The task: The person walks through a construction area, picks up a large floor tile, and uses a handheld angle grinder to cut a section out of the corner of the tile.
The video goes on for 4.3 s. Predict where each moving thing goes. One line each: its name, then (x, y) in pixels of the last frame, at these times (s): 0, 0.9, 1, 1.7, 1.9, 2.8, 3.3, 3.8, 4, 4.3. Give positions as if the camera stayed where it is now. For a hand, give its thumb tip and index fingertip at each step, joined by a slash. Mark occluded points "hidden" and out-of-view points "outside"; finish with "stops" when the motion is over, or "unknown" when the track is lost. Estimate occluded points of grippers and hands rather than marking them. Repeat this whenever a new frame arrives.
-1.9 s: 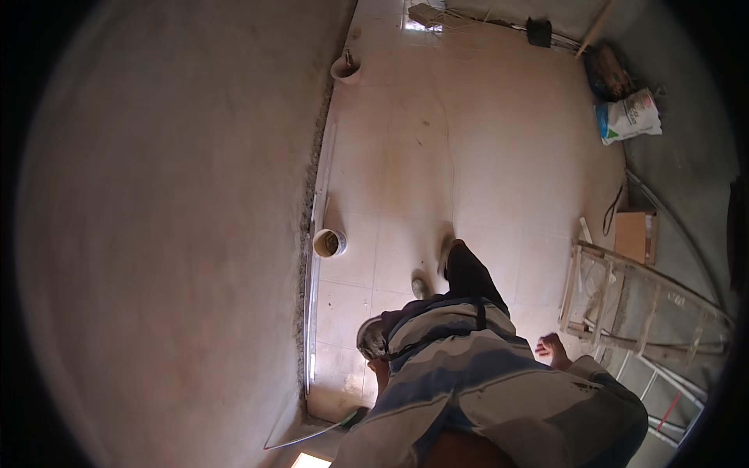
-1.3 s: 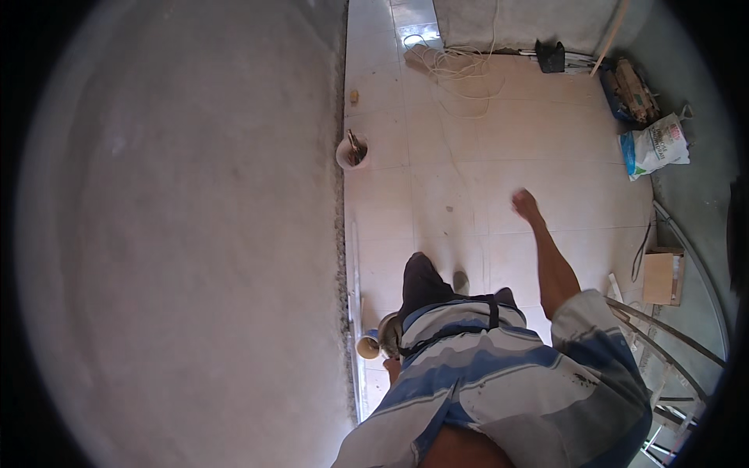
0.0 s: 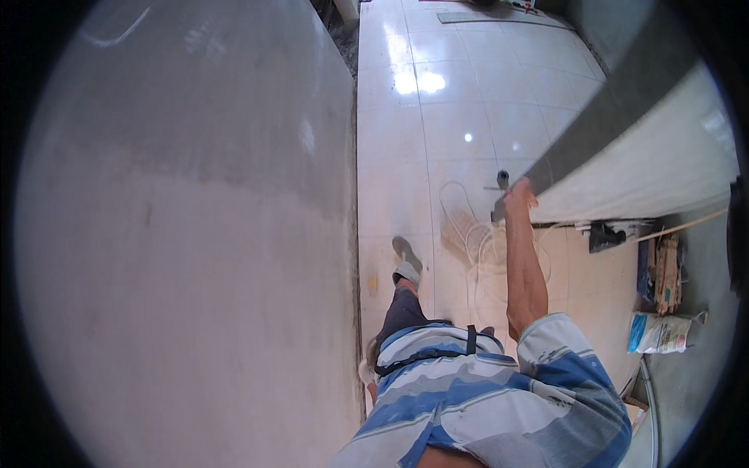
bucket of mortar: (372, 355) (342, 167) (342, 157) (343, 62) (340, 45) outside outside outside outside outside
left hand: (377, 365)/(378, 371) (341, 173)/(345, 180) (343, 164)/(347, 170) (337, 58)/(341, 60) (338, 43)/(342, 45) outside outside outside outside outside
right hand: (523, 178)/(531, 199) (514, 121)/(516, 126) (506, 101)/(509, 106) (462, 48)/(463, 52) (456, 39)/(458, 44) outside outside outside outside outside

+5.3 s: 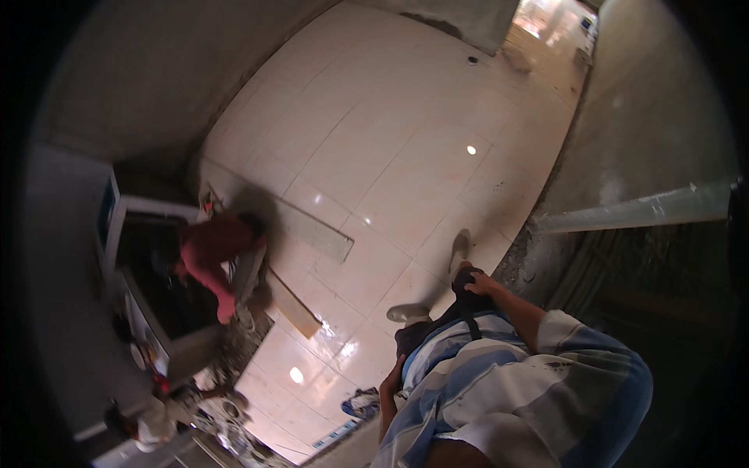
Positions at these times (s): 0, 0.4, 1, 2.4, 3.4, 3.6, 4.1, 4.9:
left hand: (407, 364)/(402, 367) (409, 280)/(411, 289) (452, 165)/(450, 169) (529, 24)/(529, 28) (526, 7)/(525, 9) outside outside outside
right hand: (459, 289)/(465, 274) (531, 248)/(533, 245) (598, 177)/(599, 173) (589, 85)/(588, 88) (570, 11)/(570, 13) (569, 22)/(569, 24) outside outside

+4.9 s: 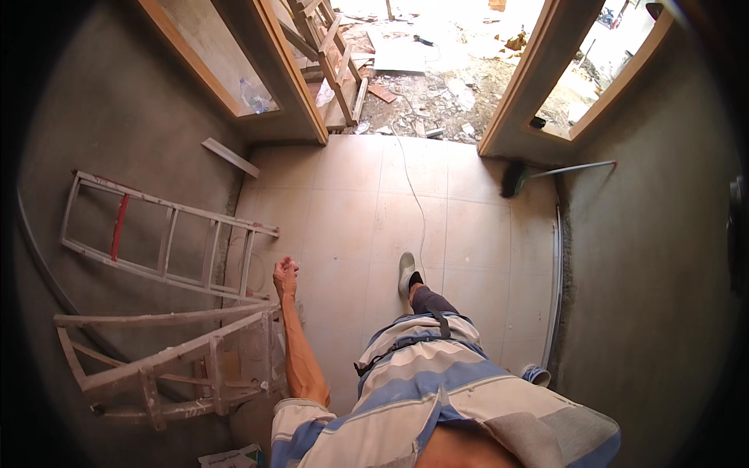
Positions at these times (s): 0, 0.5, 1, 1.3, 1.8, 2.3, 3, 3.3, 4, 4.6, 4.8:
left hand: (292, 261)/(289, 257) (360, 293)/(359, 295) (341, 84)/(346, 91) (389, 68)/(389, 68) (431, 127)/(430, 131) (410, 8)/(409, 10) (438, 39)/(438, 44) (431, 48)/(431, 52) (408, 66)/(410, 71) (387, 50)/(387, 53) (386, 46)/(387, 50)
right hand: (488, 372)/(488, 374) (465, 157)/(466, 156) (478, 202)/(480, 205) (495, 146)/(496, 148) (489, 47)/(490, 49) (509, 60)/(509, 63) (450, 2)/(450, 4) (447, 23)/(448, 26) (405, 40)/(407, 42) (425, 42)/(426, 46) (432, 49)/(434, 51)

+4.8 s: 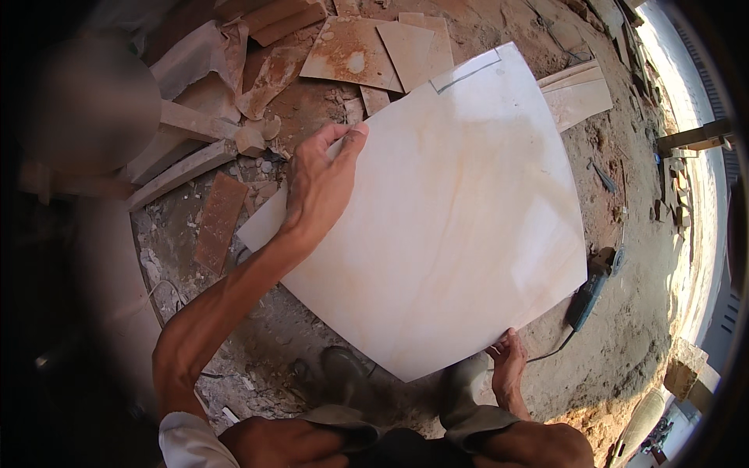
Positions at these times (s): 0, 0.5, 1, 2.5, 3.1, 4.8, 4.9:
large cream floor tile: (433, 216) (477, 249) (435, 243) (433, 249) stops
blue corded angle grinder: (591, 289) (591, 289) (591, 289) (591, 289) (595, 279) (527, 301) (498, 327)
left hand: (361, 129)/(357, 144) (399, 190)/(344, 145) (399, 133)/(387, 132) (403, 132)/(389, 117) (466, 261)/(462, 232) (194, 442)/(185, 440) (204, 434)/(185, 418)
right hand: (512, 331)/(502, 335) (502, 350)/(491, 350) (488, 352)/(479, 355) (478, 352)/(471, 354) (576, 291)/(590, 302) (498, 372)/(485, 297) (461, 389)/(454, 310)

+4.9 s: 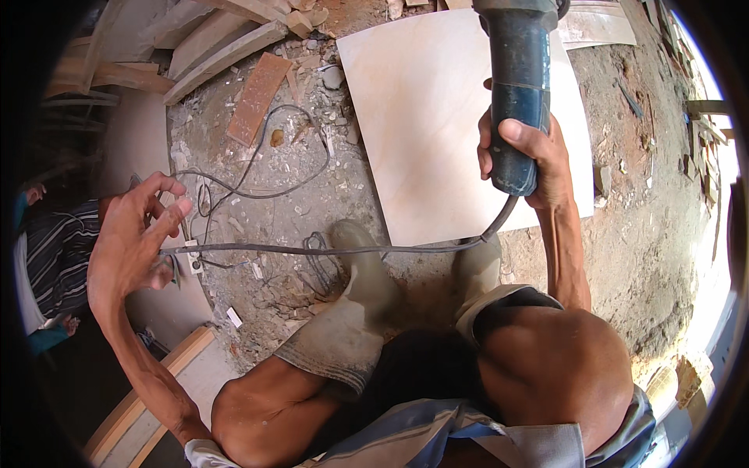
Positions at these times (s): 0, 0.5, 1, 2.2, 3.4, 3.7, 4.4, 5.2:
blue corded angle grinder: (520, 88) (550, 98) (555, 94) (476, 30) stops
left hand: (182, 227)/(168, 220) (516, 68)/(561, 102) (518, 73)/(564, 116) (486, 16)/(477, 28) (445, 43)/(427, 16) (448, 46)/(434, 18) (450, 63)/(443, 17) unknown
right hand: (493, 122)/(477, 87) (563, 186)/(512, 126) (566, 160)/(527, 121) (467, 53)/(488, 55) stops

